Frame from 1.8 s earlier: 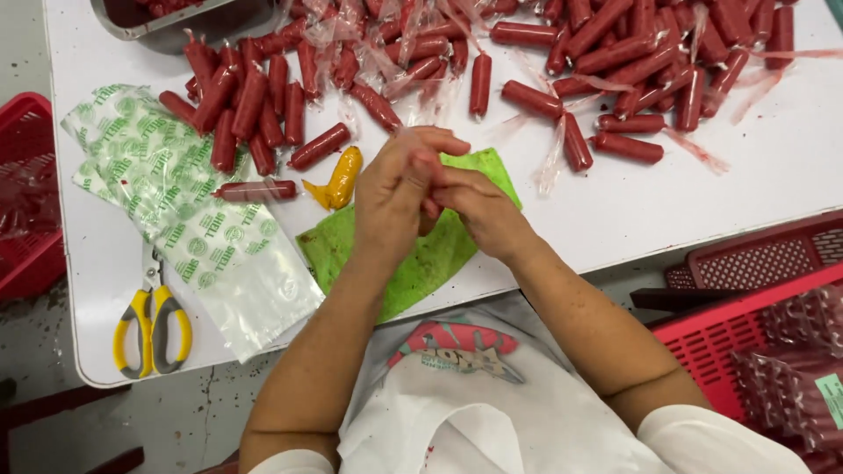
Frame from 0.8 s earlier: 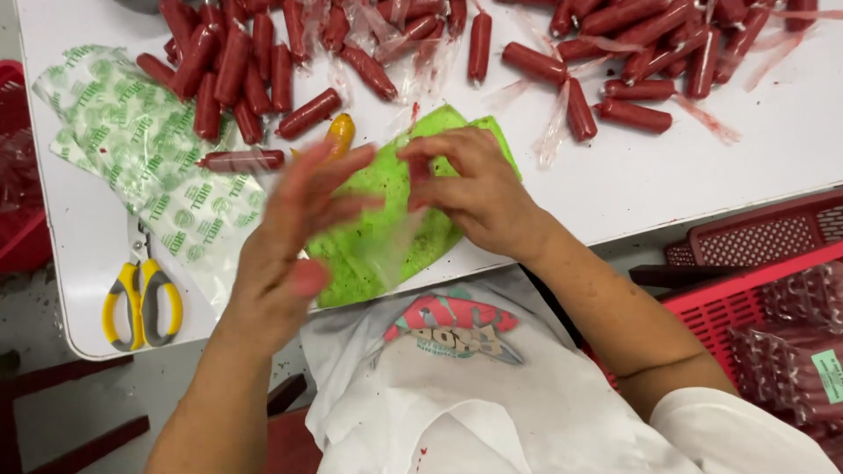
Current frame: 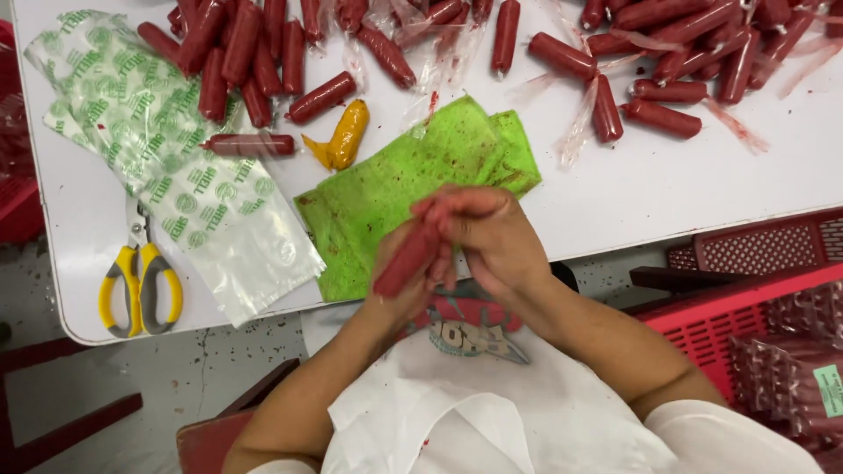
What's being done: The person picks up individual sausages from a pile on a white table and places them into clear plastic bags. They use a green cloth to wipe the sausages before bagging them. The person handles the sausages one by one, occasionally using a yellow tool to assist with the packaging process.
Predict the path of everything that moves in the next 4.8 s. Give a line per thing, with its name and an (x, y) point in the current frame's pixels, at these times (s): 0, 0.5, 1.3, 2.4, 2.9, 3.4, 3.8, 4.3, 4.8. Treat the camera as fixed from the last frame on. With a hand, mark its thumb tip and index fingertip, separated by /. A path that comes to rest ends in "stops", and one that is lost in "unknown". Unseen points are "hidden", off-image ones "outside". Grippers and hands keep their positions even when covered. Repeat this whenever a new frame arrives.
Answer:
yellow pricking tool: (345, 136) (345, 136) (345, 136) (345, 136) (345, 136) (345, 136) (345, 136) (345, 136) (376, 136)
red sausage in clear casing: (407, 259) (438, 219) (473, 229) hidden hidden hidden hidden hidden hidden
red sausage in clear casing: (387, 55) (387, 55) (387, 55) hidden hidden hidden (405, 239) (441, 205) (442, 151)
left hand: (443, 239)/(442, 251) (446, 222)/(427, 207) (452, 160)/(443, 155) (455, 157)/(474, 134) (350, 257)/(386, 249) (434, 333)/(427, 326) (427, 220)/(441, 228) (407, 187)/(406, 185) (372, 154)/(363, 130)
right hand: (436, 228)/(435, 221) (440, 223)/(436, 230) (447, 183)/(448, 202) (437, 184)/(422, 195) (439, 235)/(452, 242) (474, 343)/(457, 344) (442, 205)/(443, 201) (437, 200)/(433, 203) (454, 128)/(440, 121)

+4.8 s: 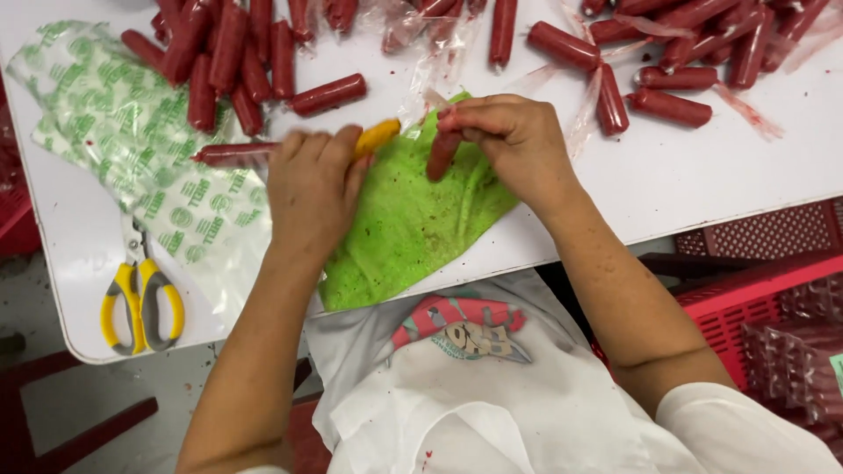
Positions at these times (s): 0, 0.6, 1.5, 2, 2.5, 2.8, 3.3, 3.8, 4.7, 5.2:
yellow pricking tool: (373, 138) (398, 177) (406, 173) (342, 139) stops
red sausage in clear casing: (443, 151) (448, 143) (472, 131) (439, 184) hidden hidden hidden hidden hidden hidden
red sausage in clear casing: hidden hidden hidden hidden hidden hidden (424, 40) (482, 178) (411, 172) (441, 195)
left hand: (370, 157)/(359, 134) (406, 195)/(389, 170) (414, 191)/(394, 159) (465, 204)/(428, 182) (434, 163)/(447, 163) (363, 31)/(404, 11) outside (400, 201)/(425, 176) (452, 198)/(460, 220) (469, 221)/(433, 193)
right hand: (454, 129)/(439, 123) (476, 129)/(441, 124) (505, 117)/(502, 94) (447, 188)/(433, 184) (424, 172)/(419, 159) (565, 46)/(560, 59) outside (473, 187)/(462, 185) (443, 182)/(440, 177) (448, 204)/(437, 209)

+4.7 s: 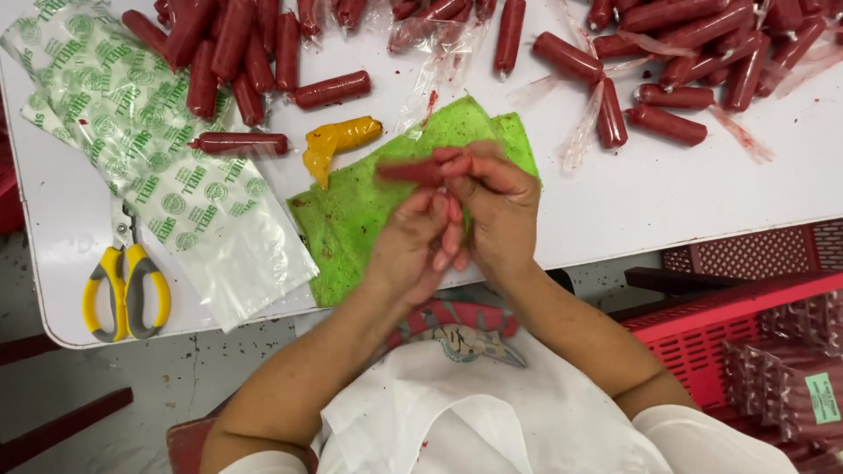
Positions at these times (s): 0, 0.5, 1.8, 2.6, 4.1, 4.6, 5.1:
red sausage in clear casing: (411, 171) (439, 195) hidden hidden hidden hidden hidden
red sausage in clear casing: (424, 25) (424, 25) (474, 6) (464, 215) (455, 215) hidden hidden
left hand: (450, 200)/(457, 222) (466, 223)/(431, 194) (446, 11)/(449, 22) (392, 258)/(440, 257) (473, 232)/(446, 213) (468, 167)/(479, 171) (441, 85)/(451, 78)
right hand: (442, 182)/(440, 178) (446, 205)/(435, 209) outside (435, 266)/(444, 263) (463, 215)/(452, 209) (475, 196)/(462, 192) outside

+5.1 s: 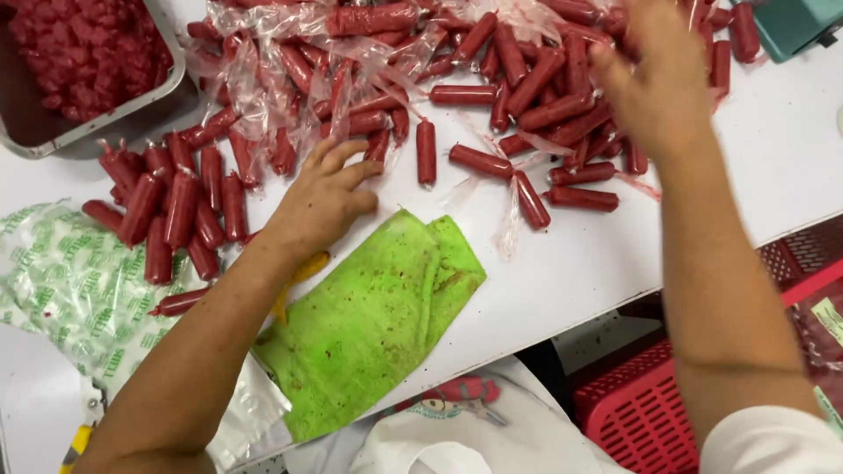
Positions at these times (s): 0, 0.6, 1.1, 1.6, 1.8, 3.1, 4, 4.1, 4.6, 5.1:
red sausage in clear casing: (377, 147) (436, 292) (427, 334) (384, 334) (388, 290) hidden hidden hidden hidden hidden
red sausage in clear casing: (399, 124) (399, 124) hidden hidden hidden (461, 264) (441, 282) (451, 303) (411, 314) (401, 424)
left hand: (373, 211)/(380, 204) (402, 309)/(411, 323) (411, 423)/(420, 428) (414, 359)/(426, 380) (384, 357)/(387, 353) (394, 203)/(403, 199) (440, 215)/(435, 216) (441, 274)/(430, 265) (413, 405)/(426, 415) (398, 397)/(413, 400)
right hand: (595, 55)/(597, 16) (434, 318)/(437, 329) (425, 419)/(415, 420) (399, 348)/(399, 335) (393, 336)/(388, 331) (440, 229)/(431, 246) (446, 260)/(445, 276) (454, 314)/(454, 327) (410, 402)/(401, 390) (423, 410)/(425, 413)

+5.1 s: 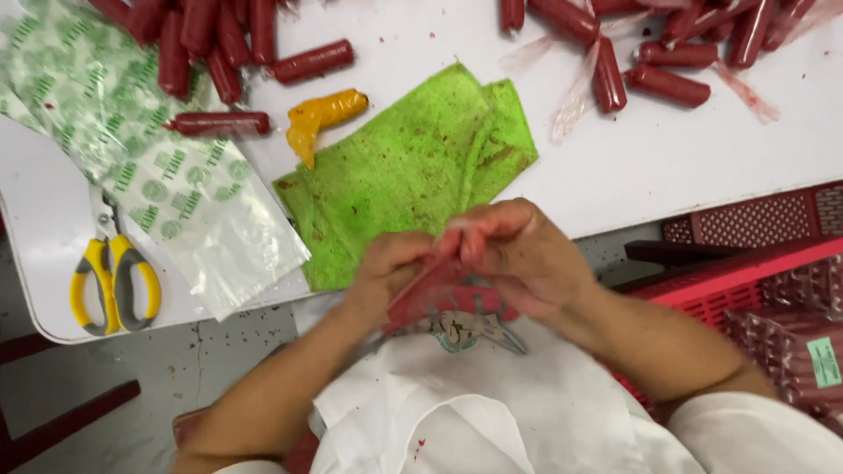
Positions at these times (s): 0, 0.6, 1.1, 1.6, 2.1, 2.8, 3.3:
red sausage in clear casing: (421, 292) (438, 170) (453, 143) outside hidden hidden hidden
red sausage in clear casing: outside outside outside outside (490, 100) hidden hidden
left hand: (430, 257)/(444, 263) (464, 200)/(443, 153) (429, 141)/(399, 111) outside (484, 117)/(513, 102) (371, 295)/(392, 272) (419, 323)/(411, 318)
right hand: (472, 253)/(471, 259) (449, 180)/(439, 182) (426, 145)/(450, 113) outside (518, 76)/(467, 82) (444, 214)/(447, 221) (469, 315)/(454, 323)

